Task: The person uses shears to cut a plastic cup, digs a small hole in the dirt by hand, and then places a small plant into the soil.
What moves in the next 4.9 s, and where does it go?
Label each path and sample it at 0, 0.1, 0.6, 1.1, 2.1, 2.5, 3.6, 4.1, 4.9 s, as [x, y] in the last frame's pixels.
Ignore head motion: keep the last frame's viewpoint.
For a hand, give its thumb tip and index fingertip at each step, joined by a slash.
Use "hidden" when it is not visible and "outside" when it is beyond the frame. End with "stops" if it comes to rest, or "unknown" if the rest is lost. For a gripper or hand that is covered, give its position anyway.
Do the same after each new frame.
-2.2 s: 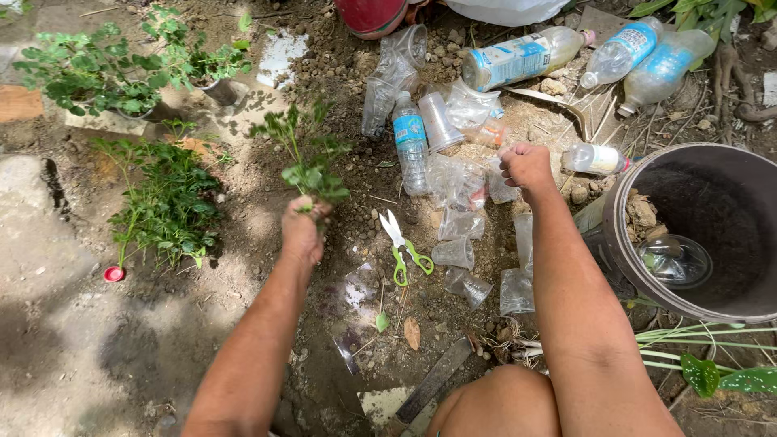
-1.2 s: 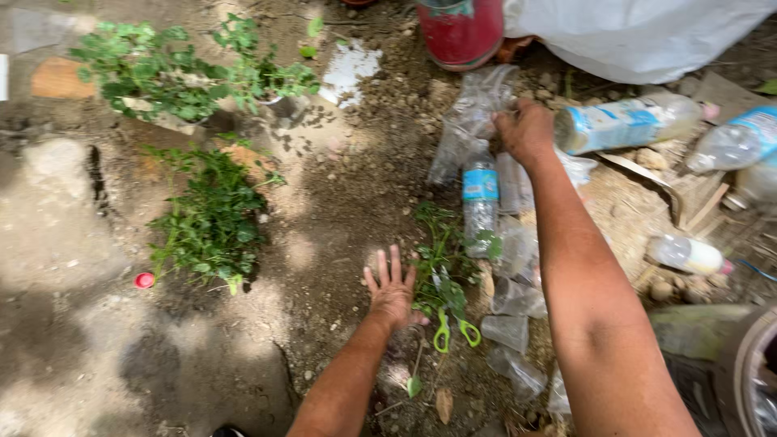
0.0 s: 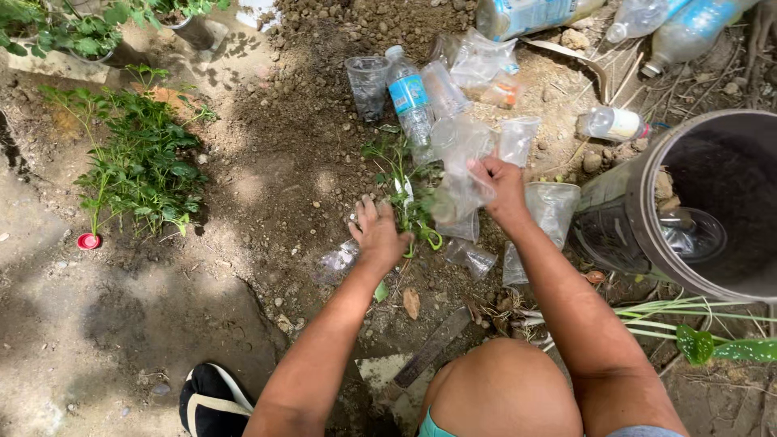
green-handled shears: [410, 216] [410, 216] [410, 216] [410, 216] [410, 216] [410, 216] [446, 201] [459, 171] [425, 237]
clear plastic cup: [464, 146] [470, 148] [431, 185] [433, 197] [377, 229] [372, 252] [368, 253] [368, 253] [377, 240]
crumpled clear plastic cup: [459, 194] [457, 196] [424, 297] stops
left hand: [410, 244]/[389, 209] [401, 226]/[380, 194] [408, 176]/[396, 164] [436, 202]/[402, 155] [362, 194]/[366, 182] [364, 220]/[373, 212] [459, 195]/[466, 180] [457, 191]/[467, 166] [376, 225]/[373, 199]
right hand: [470, 163]/[475, 181] [473, 168]/[477, 189] [452, 206]/[458, 206] [457, 201]/[451, 212] [429, 251]/[429, 250] [434, 248]/[434, 246] [465, 241]/[476, 210] [451, 228]/[463, 199] [441, 282]/[461, 258]

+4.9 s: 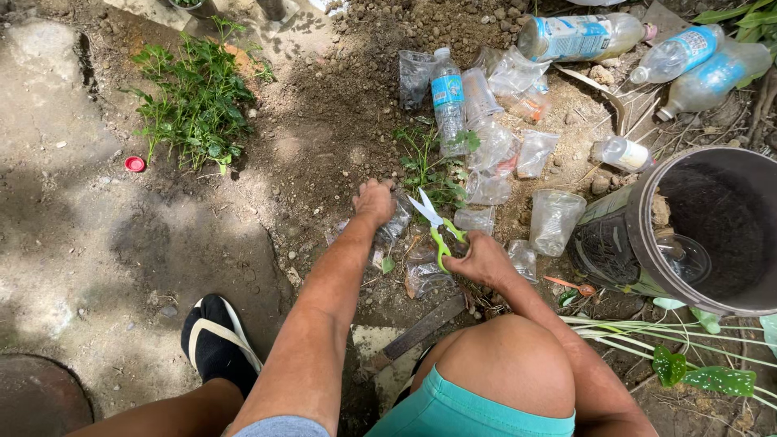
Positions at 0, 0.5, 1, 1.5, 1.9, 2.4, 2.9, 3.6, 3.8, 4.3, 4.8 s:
green-handled shears: [437, 225] [438, 219] [443, 199] [447, 200] [456, 201] [453, 202] [457, 201] [506, 211] [505, 213] [518, 216] [518, 216]
clear plastic cup: [392, 218] [391, 214] [400, 196] [400, 193] [400, 176] [399, 188] [400, 188] [398, 182] [364, 166] [327, 131] [329, 140]
left hand: [393, 208]/[394, 185] [399, 191]/[400, 182] [397, 166]/[405, 152] [397, 165]/[405, 146] [401, 164]/[407, 159] [405, 173]/[410, 165] [406, 173]/[409, 165] [387, 152]/[392, 143] [352, 130]/[343, 132] [299, 130]/[297, 136] [320, 153]/[319, 156]
right hand: [446, 263]/[467, 249] [451, 254]/[475, 233] [457, 236]/[483, 225] [461, 230]/[484, 221] [476, 240]/[490, 222] [480, 238]/[490, 228] [478, 235]/[485, 223] [499, 231]/[513, 239] [505, 237]/[513, 238] [391, 209]/[384, 177] [327, 182]/[331, 158]

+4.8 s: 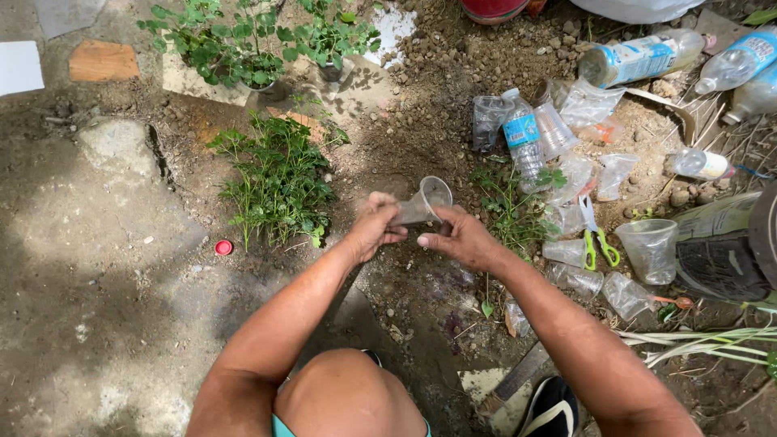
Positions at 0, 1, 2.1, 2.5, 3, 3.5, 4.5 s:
clear plastic cup: [422, 203] [408, 224] [406, 258] [405, 263] [414, 262] [410, 261] [412, 268]
large bundle of leafy cuttings: [274, 177] [274, 177] [248, 179] [237, 175] stops
left hand: [398, 209]/[395, 211] [392, 243]/[407, 232] [313, 210]/[289, 195] [347, 224]/[319, 198] [337, 183]/[317, 156] [360, 182]/[364, 172] [363, 213]/[368, 185]
right hand: [424, 244]/[417, 216] [417, 264]/[424, 200] [400, 284]/[412, 248] [399, 289]/[411, 254] [404, 286]/[419, 252] [400, 286]/[414, 253] [404, 293]/[416, 261]

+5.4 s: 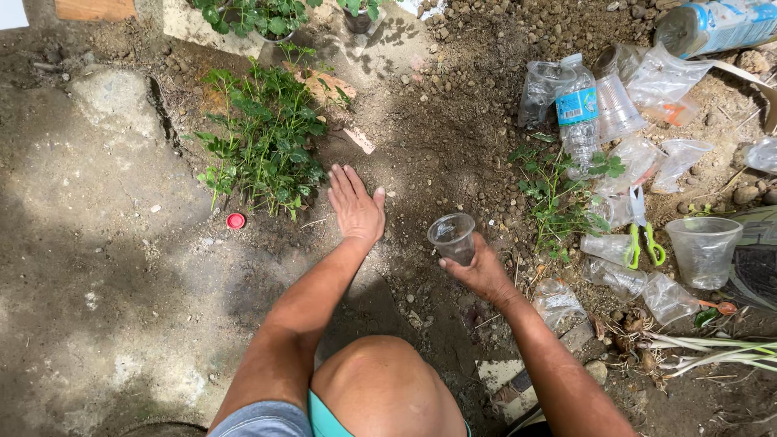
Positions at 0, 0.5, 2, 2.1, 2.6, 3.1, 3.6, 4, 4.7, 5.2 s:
clear plastic cup: [454, 239] [466, 232] [437, 193] [438, 195] [437, 190] [467, 200] [465, 228] [464, 236] [457, 222] [453, 215]
left hand: [380, 187]/[344, 163] [389, 109]/[367, 86] [421, 152]/[440, 164] [406, 134]/[425, 139] [430, 158]/[443, 168] [465, 235]/[499, 195] [441, 249]/[474, 220] [446, 237]/[460, 207] [447, 211]/[441, 211] [439, 200]/[441, 198]
right hand: [442, 264]/[459, 236] [453, 259]/[469, 230] [429, 223]/[451, 193] [429, 220]/[456, 191] [428, 217]/[452, 195] [441, 217]/[466, 190] [473, 227]/[468, 223] [477, 226]/[473, 225] [467, 219]/[467, 224] [465, 218]/[468, 221]

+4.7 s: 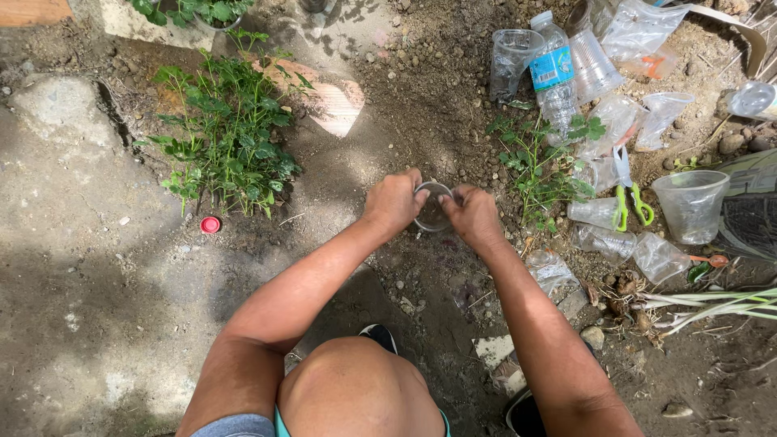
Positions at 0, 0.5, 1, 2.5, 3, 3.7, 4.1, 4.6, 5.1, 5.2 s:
clear plastic cup: [432, 206] [428, 199] [396, 123] [387, 130] stops
left hand: [424, 194]/[418, 195] [414, 184]/[417, 182] [408, 187]/[394, 150] [400, 152]/[408, 124] [386, 208]/[362, 181] [393, 209]/[390, 162] [404, 204]/[411, 177] [375, 151]/[383, 117] [377, 202]/[397, 167] [385, 213]/[400, 171]
right hand: [445, 200]/[446, 205] [442, 200]/[447, 202] [414, 134]/[411, 137] [416, 155]/[408, 130] [448, 175]/[440, 149] [439, 217]/[443, 178] [416, 202]/[412, 180] [429, 149]/[419, 123] [403, 200]/[399, 170] [409, 213]/[412, 179]

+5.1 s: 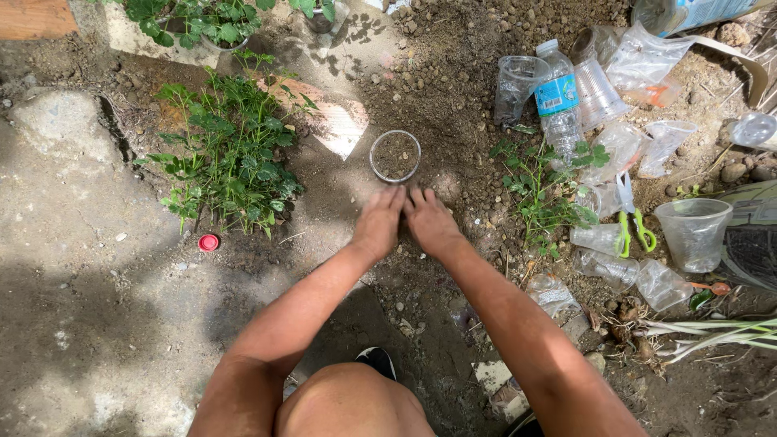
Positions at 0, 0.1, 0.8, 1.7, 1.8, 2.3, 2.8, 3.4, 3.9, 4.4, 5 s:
small leafy plant sprig: [544, 187] [544, 187] [544, 187] [578, 173] [568, 177] [465, 150] [433, 159] [415, 176] [410, 176] stops
clear plastic cup: [395, 157] [395, 157] [395, 157] [431, 180] [431, 195] [412, 200] [395, 210] hidden hidden hidden [393, 219]
left hand: [383, 222]/[404, 188] [391, 234]/[407, 192] [386, 175]/[403, 149] [427, 206]/[424, 134] [428, 213]/[424, 143] [421, 221]/[391, 152] [416, 220]/[402, 189] [410, 218]/[403, 180] [406, 210]/[412, 193] [410, 219]/[399, 175] [400, 226]/[392, 186]
right hand: [409, 221]/[405, 190] [415, 234]/[418, 200] [422, 183]/[416, 159] [563, 198]/[563, 206] [558, 196]/[558, 208] [463, 186]/[456, 191] [434, 194]/[424, 186] [419, 205]/[410, 201] [409, 209]/[408, 200] [414, 206]/[414, 196] [431, 243]/[429, 234]

